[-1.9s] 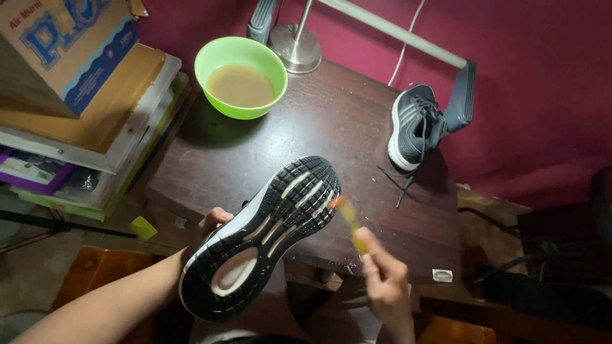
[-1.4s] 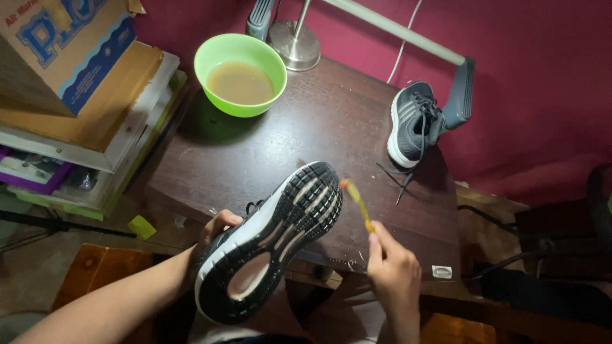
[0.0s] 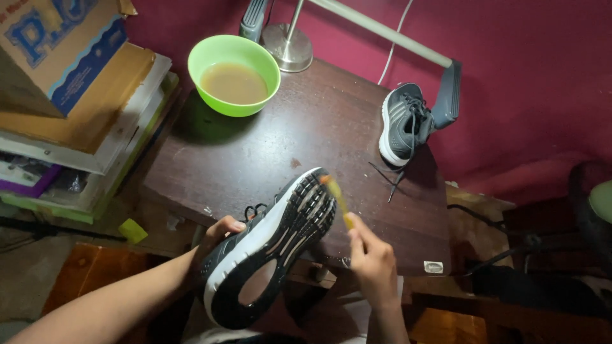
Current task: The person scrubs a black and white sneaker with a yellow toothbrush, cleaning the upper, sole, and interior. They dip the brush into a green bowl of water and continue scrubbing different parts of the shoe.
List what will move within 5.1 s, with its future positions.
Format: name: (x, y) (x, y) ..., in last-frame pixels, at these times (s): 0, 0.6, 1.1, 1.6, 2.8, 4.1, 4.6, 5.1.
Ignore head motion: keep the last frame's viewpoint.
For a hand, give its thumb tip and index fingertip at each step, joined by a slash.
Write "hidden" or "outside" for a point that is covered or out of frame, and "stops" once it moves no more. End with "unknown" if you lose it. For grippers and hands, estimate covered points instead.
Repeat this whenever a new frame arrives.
black and white sneaker: (268, 248) (267, 249) (266, 247) (269, 240) (248, 228) (294, 214) stops
yellow toothbrush: (343, 210) (346, 213) (364, 200) (368, 208) (381, 215) (339, 192) (343, 197) (328, 167)
left hand: (242, 226)/(270, 242) (238, 228)/(261, 233) (234, 233)/(268, 221) (229, 225)/(269, 225) (244, 237)/(282, 261) (279, 243)/(297, 222) (286, 218)/(285, 218) (291, 207)/(289, 208)
right hand: (353, 236)/(350, 213) (358, 236)/(346, 222) (370, 224)/(359, 213) (370, 233)/(361, 219) (378, 243)/(375, 222) (308, 239)/(326, 201) (305, 233)/(329, 206) (307, 209)/(319, 188)

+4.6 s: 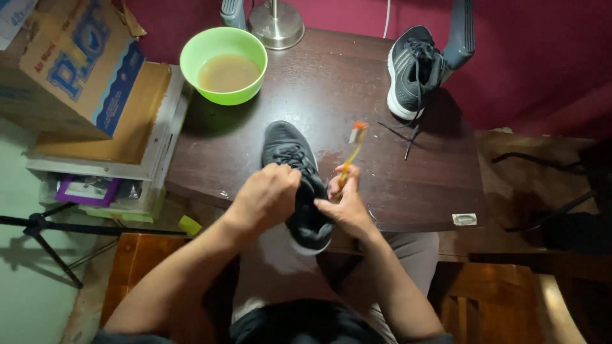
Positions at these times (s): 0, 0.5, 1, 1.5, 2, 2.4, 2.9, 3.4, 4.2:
yellow toothbrush: (349, 161) (325, 134) (322, 130) (323, 132) (326, 133) (335, 134) (362, 154) (348, 173) (347, 174)
left hand: (290, 189)/(289, 189) (293, 178)/(292, 179) (295, 173)/(302, 171) (294, 171)/(297, 173) (295, 174)/(298, 174) (300, 174)/(310, 155) (281, 198)/(272, 173) (298, 195)/(288, 191) (305, 208)/(304, 216)
right hand: (316, 201)/(336, 172) (312, 178)/(320, 156) (313, 173)/(318, 152) (312, 173)/(318, 154) (313, 173)/(321, 152) (314, 170)/(327, 152) (324, 186)/(345, 178) (317, 202)/(335, 203) (313, 207)/(345, 203)

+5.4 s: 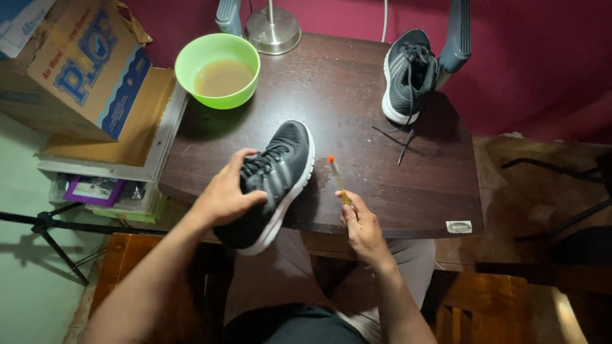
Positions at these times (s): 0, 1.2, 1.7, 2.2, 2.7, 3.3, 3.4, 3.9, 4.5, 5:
black and white sneaker: (271, 186) (261, 193) (255, 192) (255, 195) (266, 190) (274, 187) stops
yellow toothbrush: (341, 188) (329, 158) (314, 176) (316, 177) (307, 188) (307, 158) (303, 162) (308, 162) (269, 161) (281, 150)
left hand: (270, 197)/(256, 151) (248, 201)/(248, 163) (245, 204)/(248, 169) (250, 206)/(250, 171) (267, 213)/(245, 182) (265, 175)/(262, 177) (263, 167)/(266, 171) (272, 169)/(273, 177) (262, 176)/(266, 175) (270, 172)/(278, 172)
right hand: (346, 205)/(337, 194) (352, 183)/(329, 158) (349, 204)/(315, 177) (347, 207)/(319, 180) (291, 229)/(325, 183) (305, 207)/(325, 151) (306, 206)/(323, 151) (297, 198)/(306, 173) (285, 171)/(285, 174) (288, 168)/(288, 168)

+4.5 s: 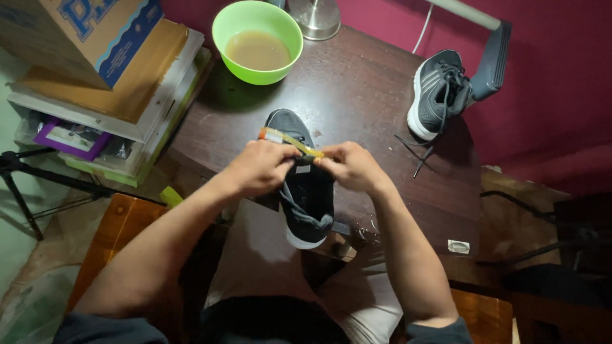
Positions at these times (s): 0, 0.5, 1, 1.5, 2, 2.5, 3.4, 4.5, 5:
yellow toothbrush: (302, 148) (318, 140) (337, 183) (335, 178) (336, 150) (334, 167) (320, 157) (331, 157) (333, 159)
left hand: (293, 162)/(295, 162) (299, 159)/(303, 161) (304, 160)/(301, 173) (310, 160)/(305, 172) (309, 160)/(307, 172) (309, 159)/(307, 172) (310, 161)/(312, 167) (311, 160)/(315, 168) (309, 160)/(317, 169)
right hand: (318, 162)/(314, 165) (324, 159)/(320, 159) (365, 199)/(342, 186) (372, 188)/(342, 184) (374, 149)/(352, 155) (346, 158)/(334, 169) (332, 154)/(315, 167) (345, 157)/(333, 167) (344, 161)/(332, 169)

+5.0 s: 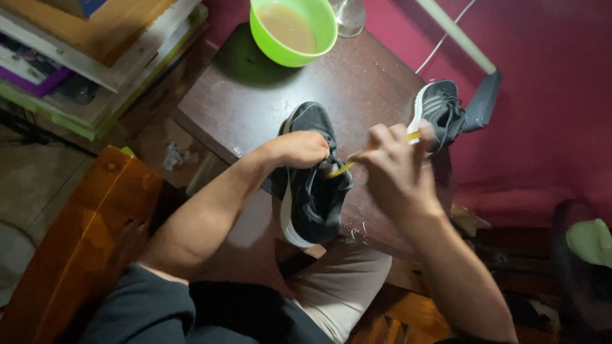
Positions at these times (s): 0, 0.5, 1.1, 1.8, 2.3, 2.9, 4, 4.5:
yellow toothbrush: (361, 159) (357, 162) (366, 162) (363, 163) (360, 171) (379, 181) (371, 165) (370, 167)
right hand: (372, 163)/(358, 168) (362, 169)/(349, 172) (393, 169)/(365, 169) (373, 173)/(352, 170) (357, 181)/(345, 180) (399, 196)/(378, 180) (384, 174)/(369, 166) (376, 179)/(359, 171)

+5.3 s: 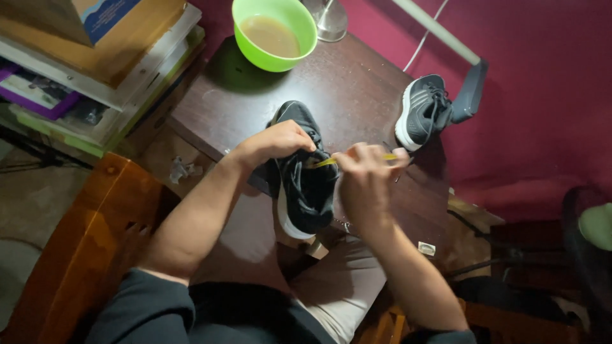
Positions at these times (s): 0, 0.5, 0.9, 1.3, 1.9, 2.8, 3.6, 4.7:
black and white sneaker: (303, 169) (316, 166) (351, 166) (347, 169) (396, 73) (392, 90) stops
black and white sneaker: (423, 112) (423, 112) (423, 112) (423, 112) (417, 109) (399, 184) (336, 185) (326, 190)
yellow toothbrush: (344, 159) (429, 187) (381, 183) (455, 165) (453, 117) (415, 225) (405, 207) (402, 170)
left hand: (316, 148)/(314, 152) (325, 165)/(323, 162) (350, 199)/(325, 147) (341, 223)/(343, 205) (363, 124)/(375, 103) (399, 178)/(384, 161) (338, 209)/(338, 192) (347, 164)/(352, 163)
right hand: (354, 166)/(339, 162) (416, 197)/(399, 188) (352, 196)/(362, 198) (422, 171)/(438, 178) (420, 137)/(448, 126) (398, 218)/(413, 226) (375, 219)/(393, 224) (365, 193)/(384, 189)

